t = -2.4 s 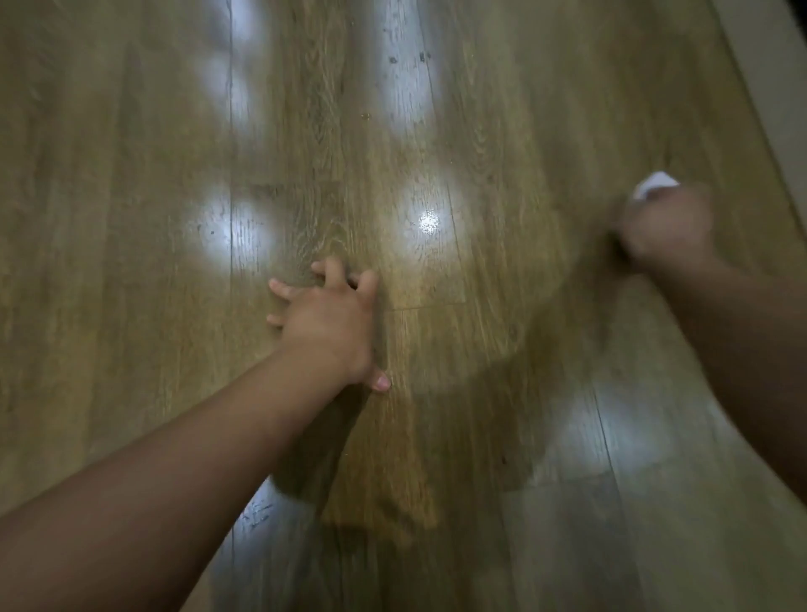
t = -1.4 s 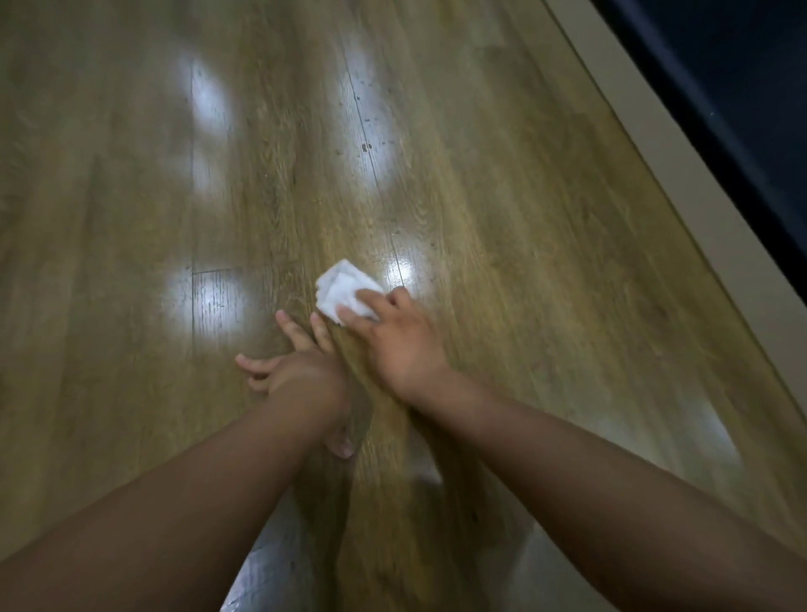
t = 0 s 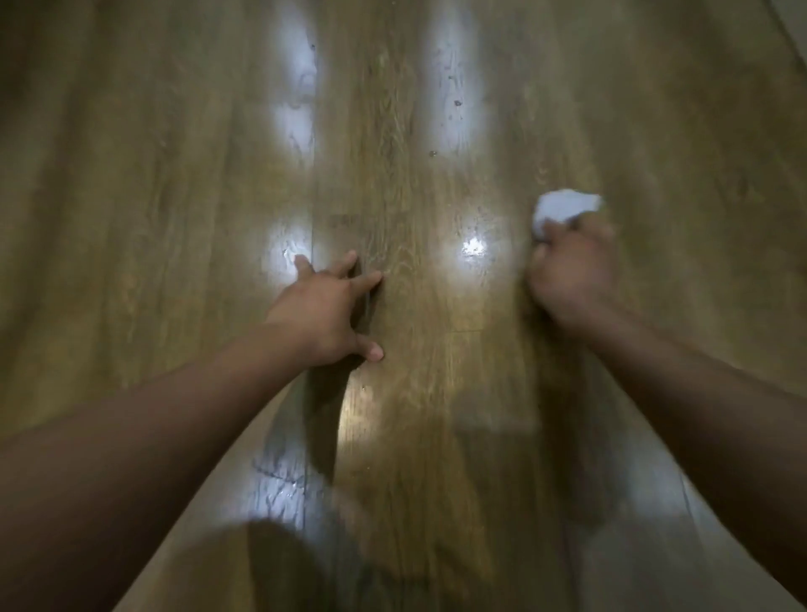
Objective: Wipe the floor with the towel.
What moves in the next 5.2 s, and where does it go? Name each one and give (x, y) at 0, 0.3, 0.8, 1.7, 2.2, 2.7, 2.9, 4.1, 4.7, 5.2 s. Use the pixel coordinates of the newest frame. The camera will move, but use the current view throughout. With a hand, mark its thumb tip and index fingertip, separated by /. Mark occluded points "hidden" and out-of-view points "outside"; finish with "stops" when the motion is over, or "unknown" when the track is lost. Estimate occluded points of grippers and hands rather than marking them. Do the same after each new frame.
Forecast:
white towel: (564, 213) (439, 217) (200, 368) (145, 327) (145, 255) (117, 224) (28, 466) (164, 351) (394, 244) (278, 235)
left hand: (382, 359)/(379, 269) (198, 397)/(217, 283) (125, 380)/(110, 309) (94, 386)/(86, 336) (66, 375)/(87, 342) outside outside outside (210, 357)/(195, 253) (212, 370)/(204, 248)
right hand: (563, 251)/(567, 239) (477, 244)/(475, 228) (245, 393)/(212, 379) (170, 413)/(163, 390) (161, 283)/(166, 266) (135, 254)/(133, 244) (35, 520)/(51, 511) (209, 372)/(201, 340) (426, 297)/(412, 255) (323, 274)/(291, 242)

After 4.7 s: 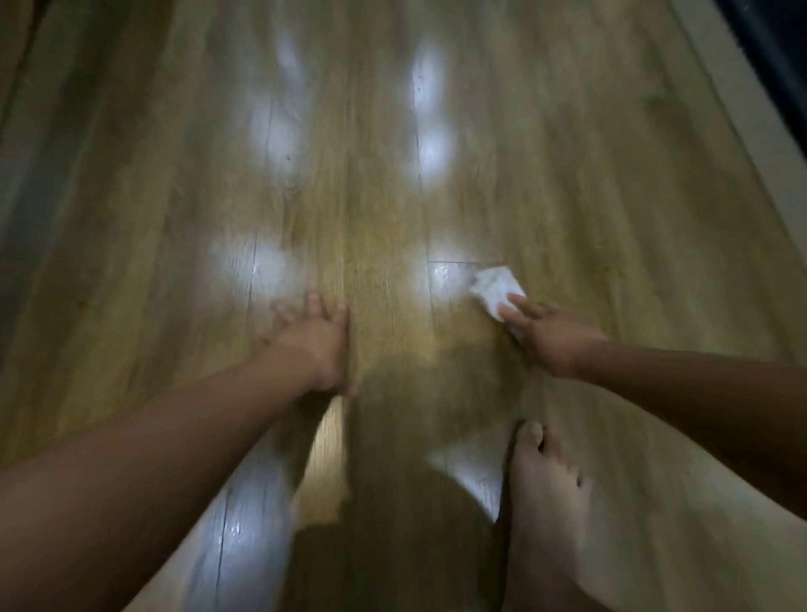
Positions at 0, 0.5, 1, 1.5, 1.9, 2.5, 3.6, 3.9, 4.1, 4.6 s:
white towel: (497, 291) (397, 277) (587, 246) (727, 243) (492, 213) (540, 251) (625, 225) (472, 227) (398, 209) (320, 195)
left hand: (355, 383)/(333, 290) (359, 394)/(339, 285) (396, 370)/(363, 275) (480, 303)/(470, 214) (481, 303)/(465, 219) (486, 306)/(462, 219) (484, 305)/(466, 218) (463, 232)/(449, 198) (430, 240)/(430, 222) (348, 218)/(343, 195)
right hand: (528, 336)/(510, 301) (436, 312)/(406, 283) (548, 272)/(547, 258) (712, 262)/(714, 261) (515, 242)/(495, 234) (568, 276)/(556, 267) (596, 238)/(594, 242) (465, 248)/(467, 231) (426, 257)/(407, 244) (461, 240)/(452, 233)

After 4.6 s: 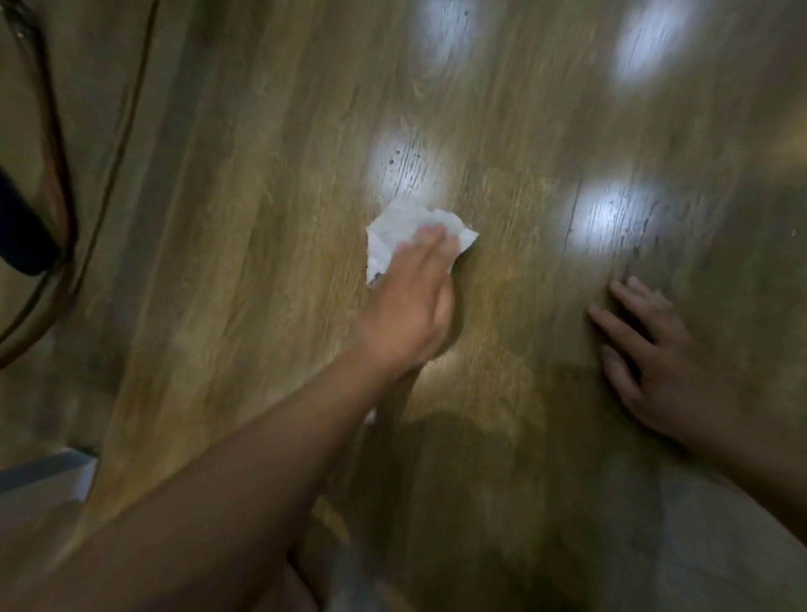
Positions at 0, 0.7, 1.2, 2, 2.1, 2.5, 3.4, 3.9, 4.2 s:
white towel: (414, 240) (293, 203) (405, 257) (396, 175) (395, 102) (364, 88) (231, 313) (278, 297) (514, 35)
left hand: (441, 280)/(447, 238) (318, 219)/(301, 177) (426, 275)/(412, 232) (339, 338)/(283, 257) (336, 335)/(281, 255) (323, 323)/(258, 249) (231, 319)/(221, 262) (241, 243)/(239, 199) (338, 287)/(334, 217)
right hand: (605, 340)/(599, 308) (606, 343)/(598, 306) (415, 247)/(407, 221) (422, 190)/(393, 176) (401, 139)/(389, 124) (366, 125)/(374, 100) (246, 312)/(218, 295) (296, 335)/(262, 313) (513, 88)/(509, 47)

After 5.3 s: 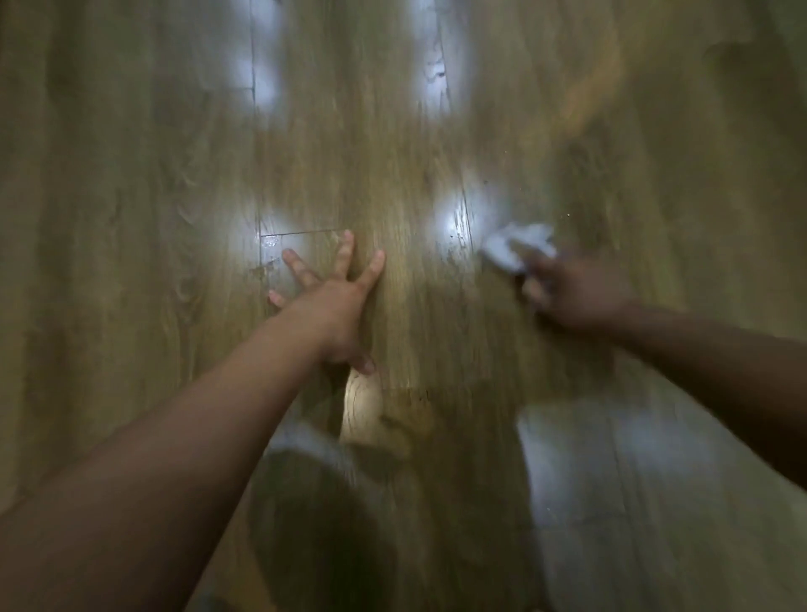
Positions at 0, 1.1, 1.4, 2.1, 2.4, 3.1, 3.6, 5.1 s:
white towel: (520, 247) (505, 306) outside outside (492, 228) (626, 180) (715, 159) (799, 117)
left hand: (371, 372)/(383, 252) (428, 366)/(432, 244) (427, 372)/(432, 247) (467, 365)/(425, 239) (472, 364)/(435, 243) (515, 312)/(485, 193) (400, 228)/(414, 142) (452, 173)/(436, 157)
right hand: (525, 278)/(510, 236) (495, 350)/(486, 307) outside outside (487, 265)/(477, 233) (586, 235)/(595, 189) (691, 211)/(660, 173) (675, 135)/(686, 148)

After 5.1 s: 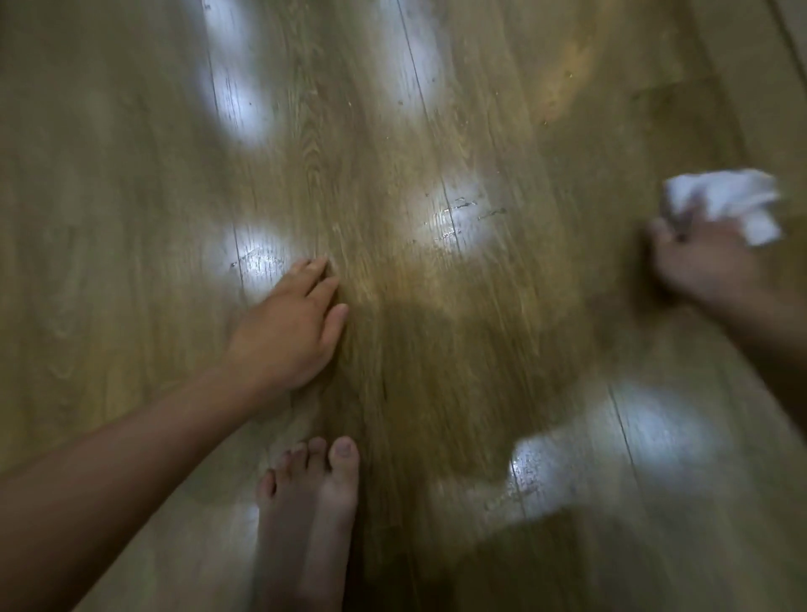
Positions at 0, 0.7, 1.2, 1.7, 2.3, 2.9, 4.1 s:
white towel: (724, 204) (610, 180) (571, 159) (563, 163) (345, 210) (358, 215) (388, 202)
left hand: (338, 300)/(329, 269) (328, 287)/(329, 269) (326, 260)/(330, 233) (329, 253)/(336, 228) (302, 237)/(317, 210) (338, 209)/(336, 208) (324, 209)/(311, 175)
right hand: (588, 226)/(612, 225) (568, 198)/(584, 191) (525, 189)/(547, 170) (507, 191)/(545, 168) (326, 276)/(307, 231) (380, 209)/(376, 200) (382, 225)/(375, 187)

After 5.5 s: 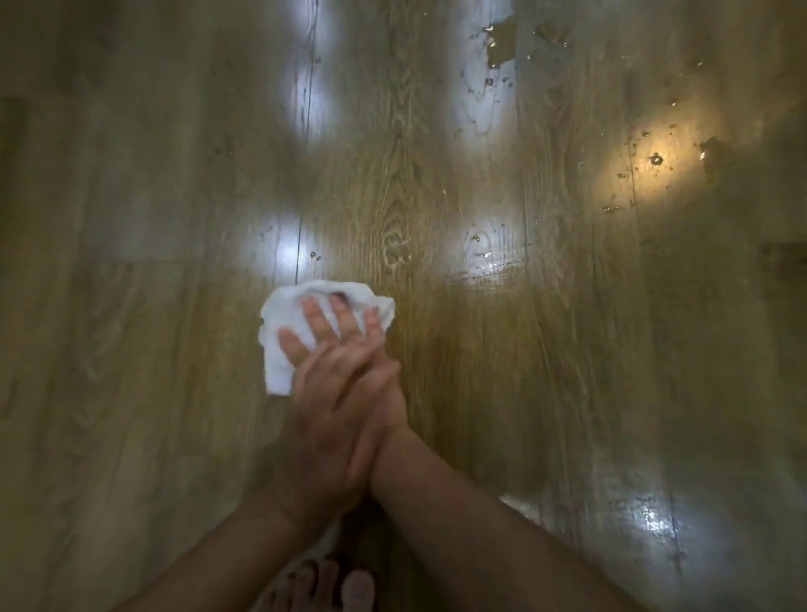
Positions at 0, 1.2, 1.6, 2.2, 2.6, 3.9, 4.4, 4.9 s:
white towel: (322, 334) (373, 226) (181, 438) (170, 241) (139, 496) outside outside outside
left hand: (371, 368)/(356, 309) (124, 526)/(110, 487) outside/(64, 604) outside outside/(15, 591) outside outside outside
right hand: (339, 336)/(368, 283) (357, 257)/(361, 219) (212, 461)/(176, 442) (166, 285)/(160, 240) (177, 514)/(126, 508) (9, 421)/outside outside outside

